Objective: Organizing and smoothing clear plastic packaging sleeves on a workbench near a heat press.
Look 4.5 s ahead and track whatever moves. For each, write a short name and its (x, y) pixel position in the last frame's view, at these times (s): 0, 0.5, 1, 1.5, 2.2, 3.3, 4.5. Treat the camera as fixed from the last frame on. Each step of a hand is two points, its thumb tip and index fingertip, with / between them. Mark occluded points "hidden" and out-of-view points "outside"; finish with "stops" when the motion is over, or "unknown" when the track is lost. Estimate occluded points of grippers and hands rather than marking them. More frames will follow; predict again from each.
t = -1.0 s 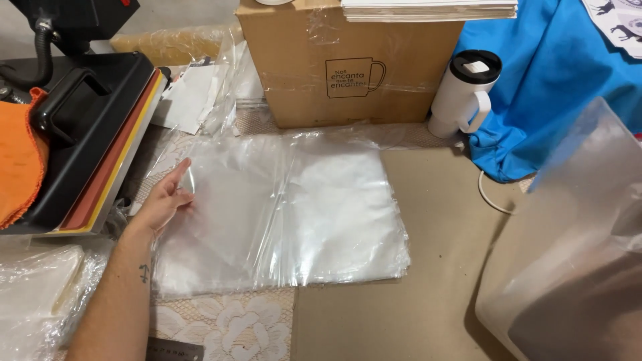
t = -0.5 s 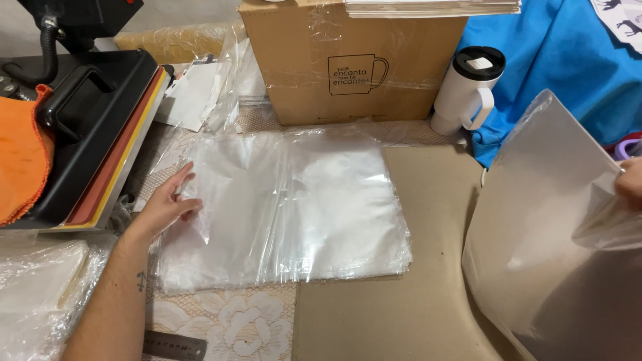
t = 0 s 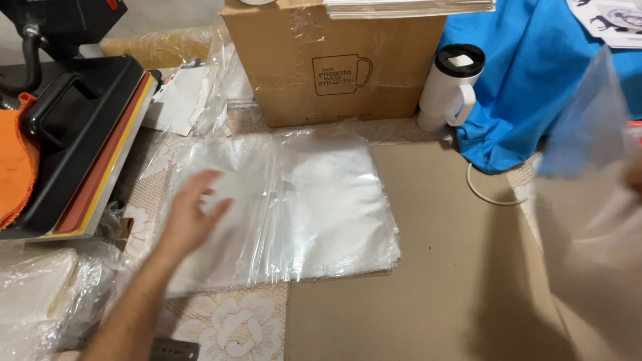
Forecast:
folded bundle of clear plastic sleeves: hidden (468, 269) (470, 270) (472, 268) (472, 268) (472, 268) (492, 259)
single clear plastic sleeve: hidden hidden hidden hidden (444, 260) (387, 250) (371, 247)
left hand: (230, 205)/(225, 177) (415, 260)/(420, 222) (451, 349)/(458, 275) (431, 240)/(439, 234) (455, 225)/(445, 228) (367, 174)/(347, 141) (297, 165)/(314, 131)

